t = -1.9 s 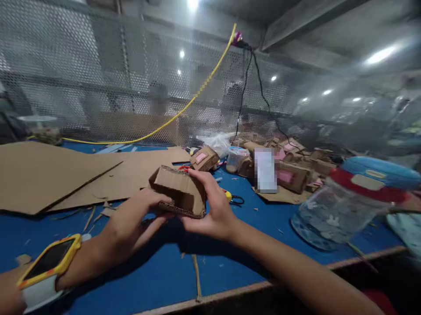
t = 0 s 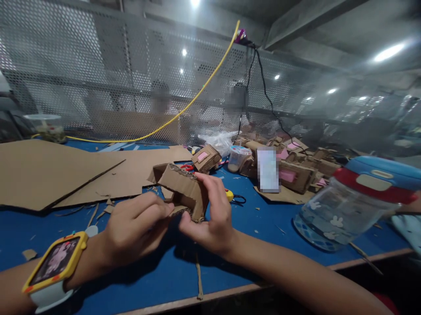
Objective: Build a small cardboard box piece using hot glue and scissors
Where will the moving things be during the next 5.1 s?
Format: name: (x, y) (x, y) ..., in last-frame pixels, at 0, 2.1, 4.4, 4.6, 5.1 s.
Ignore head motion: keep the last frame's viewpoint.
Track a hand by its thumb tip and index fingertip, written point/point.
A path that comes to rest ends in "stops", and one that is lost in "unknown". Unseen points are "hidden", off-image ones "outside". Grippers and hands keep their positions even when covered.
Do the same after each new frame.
small brown cardboard box piece: (180, 190) (162, 162) (170, 114) stops
left hand: (168, 210)/(174, 218) (153, 136)/(160, 145) (158, 122)/(159, 126) (160, 122)/(158, 126) (168, 120)/(164, 127)
right hand: (185, 209)/(192, 174) (178, 143)/(177, 143) (167, 128)/(180, 102) (169, 128)/(180, 98) (176, 125)/(181, 105)

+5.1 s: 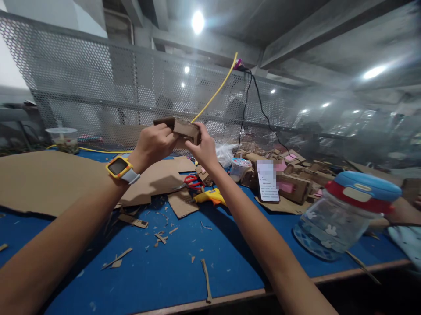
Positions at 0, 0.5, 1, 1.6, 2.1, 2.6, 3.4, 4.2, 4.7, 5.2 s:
small brown cardboard box piece: (180, 130) (180, 127) (179, 126) (180, 127) (177, 127) (175, 128) (206, 130) (211, 140) (199, 135) (182, 139)
left hand: (179, 137)/(174, 142) (174, 131)/(173, 137) (174, 133)/(172, 141) (175, 135)/(174, 140) (186, 137)/(179, 141) (186, 140)/(181, 144) (195, 145)/(184, 117) (199, 148)/(199, 126) (191, 145)/(185, 131) (179, 148)/(176, 140)
right hand: (184, 141)/(189, 124) (192, 141)/(190, 121) (191, 142)/(191, 123) (191, 141)/(190, 125) (186, 143)/(184, 127) (189, 142)/(182, 124) (204, 145)/(205, 141) unknown

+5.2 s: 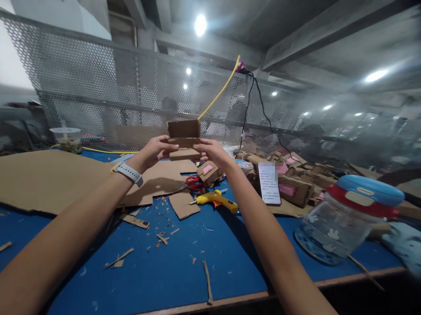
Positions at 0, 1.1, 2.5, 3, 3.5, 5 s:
left hand: (181, 150)/(178, 141) (179, 151)/(167, 148) (189, 155)/(190, 141) (185, 149)/(184, 136) unknown
right hand: (192, 148)/(189, 144) (185, 149)/(197, 156) (189, 148)/(196, 148) (176, 155)/(180, 143) (179, 156)/(187, 140) (188, 156)/(180, 137)

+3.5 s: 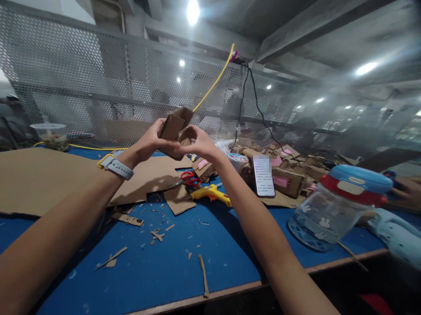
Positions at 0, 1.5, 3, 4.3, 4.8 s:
small brown cardboard box piece: (176, 131) (179, 128) (197, 131) (191, 127) (177, 128)
right hand: (172, 151)/(180, 134) (181, 150)/(172, 131) (197, 151)/(195, 136) (190, 137)/(199, 125) (172, 138)/(187, 126)

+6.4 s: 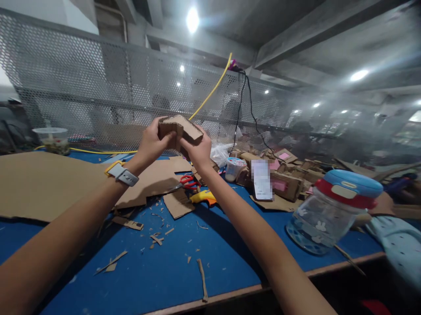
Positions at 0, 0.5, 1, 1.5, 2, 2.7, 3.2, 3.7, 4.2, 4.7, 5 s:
small brown cardboard box piece: (180, 131) (177, 131) (174, 140) (175, 142) (178, 142) (175, 162) (168, 155) (183, 146) (189, 146) (192, 161) (188, 159)
left hand: (174, 134)/(169, 126) (170, 132)/(165, 131) (167, 142)/(166, 130) (168, 145)/(171, 132) (168, 146)/(176, 133) (172, 159)/(173, 153) (169, 153)/(171, 143) (170, 139)/(170, 135) (176, 141)/(174, 136) (177, 161)/(188, 147) (172, 157)/(183, 144)
right hand: (176, 137)/(185, 124) (173, 136)/(183, 124) (171, 151)/(174, 134) (173, 147)/(178, 144) (177, 148)/(175, 129) (168, 155)/(182, 154) (171, 147)/(184, 144) (191, 141)/(194, 143) (194, 139)/(189, 144) (200, 150)/(190, 152) (201, 155)/(189, 150)

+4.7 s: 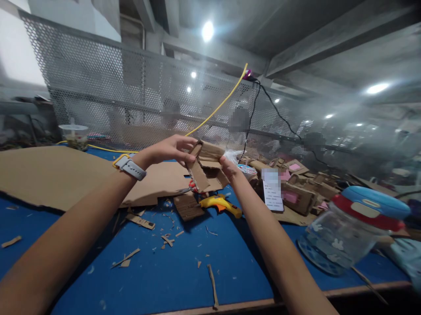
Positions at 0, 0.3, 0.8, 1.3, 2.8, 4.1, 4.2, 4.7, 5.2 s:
small brown cardboard box piece: (207, 165) (203, 163) (192, 147) (187, 140) (178, 152) (177, 148) (178, 147) (176, 149) (180, 148)
left hand: (194, 165)/(204, 152) (189, 161)/(199, 149) (186, 139)/(180, 134) (184, 128)/(177, 127) (182, 144)/(176, 139) (176, 142)/(176, 138) (178, 142)/(177, 138) (181, 134)/(164, 132) (179, 142)/(175, 141)
right hand: (215, 156)/(203, 156) (216, 160)/(202, 154) (206, 146)/(202, 138) (201, 143)/(200, 135) unknown

